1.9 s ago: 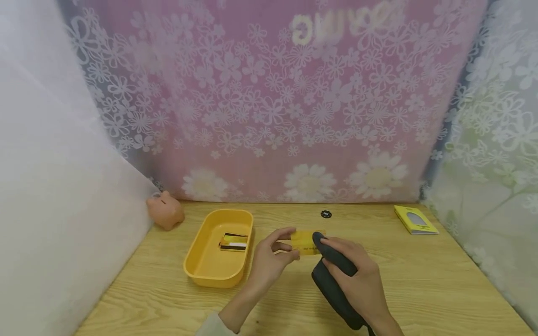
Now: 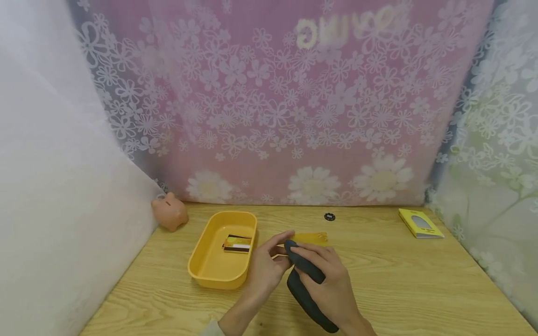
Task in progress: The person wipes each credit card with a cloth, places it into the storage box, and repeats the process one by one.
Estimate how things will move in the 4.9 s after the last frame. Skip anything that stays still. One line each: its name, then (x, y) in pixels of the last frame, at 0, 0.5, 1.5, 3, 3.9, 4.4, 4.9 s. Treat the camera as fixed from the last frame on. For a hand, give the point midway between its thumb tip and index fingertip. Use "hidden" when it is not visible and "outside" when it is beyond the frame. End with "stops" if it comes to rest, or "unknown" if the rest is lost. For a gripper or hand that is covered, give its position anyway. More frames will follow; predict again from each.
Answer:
yellow credit card: (309, 241) (306, 250) (304, 252) (297, 251) (306, 238) (304, 225) (302, 219)
dark gray cloth: (309, 287) (324, 283) (322, 291) (351, 281) (348, 272) (340, 256) (333, 255)
left hand: (301, 243) (301, 248) (298, 250) (289, 243) (298, 235) (295, 225) (293, 221)
right hand: (300, 258) (315, 256) (312, 264) (344, 249) (342, 239) (333, 224) (325, 224)

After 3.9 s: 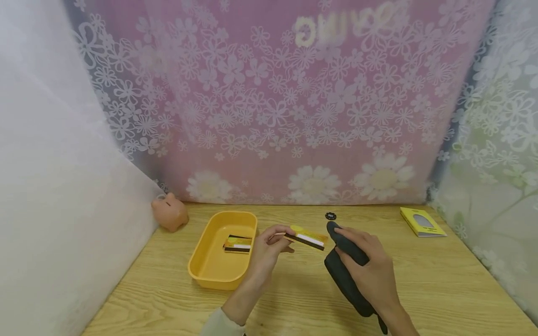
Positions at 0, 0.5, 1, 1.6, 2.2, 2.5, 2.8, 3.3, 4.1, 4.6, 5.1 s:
yellow credit card: (306, 238) (304, 225) (301, 219) (309, 220) (304, 224) (303, 222) (306, 221) (309, 222) (301, 222) (307, 222) (301, 227)
dark gray cloth: (349, 273) (341, 256) (333, 256) (308, 263) (331, 252) (336, 250) (309, 260) (305, 264) (341, 248) (313, 261) (318, 258)
left hand: (298, 236) (295, 225) (292, 221) (297, 225) (295, 225) (293, 223) (296, 224) (297, 225) (291, 224) (297, 226) (295, 226)
right hand: (342, 239) (333, 224) (324, 224) (299, 234) (325, 222) (330, 218) (302, 232) (295, 238) (337, 216) (304, 233) (310, 229)

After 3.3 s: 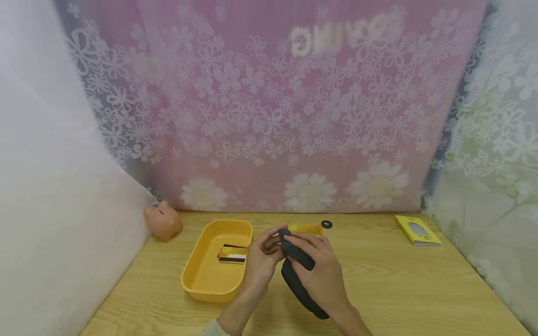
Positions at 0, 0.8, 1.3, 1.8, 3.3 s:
yellow credit card: (305, 231) (298, 231) (304, 231) (297, 235) (227, 238)
dark gray cloth: (302, 274) (338, 257) (310, 271) (315, 268) (393, 282)
left hand: (293, 234) (288, 232) (293, 235) (292, 235) (220, 236)
right hand: (291, 247) (333, 224) (300, 242) (306, 238) (376, 248)

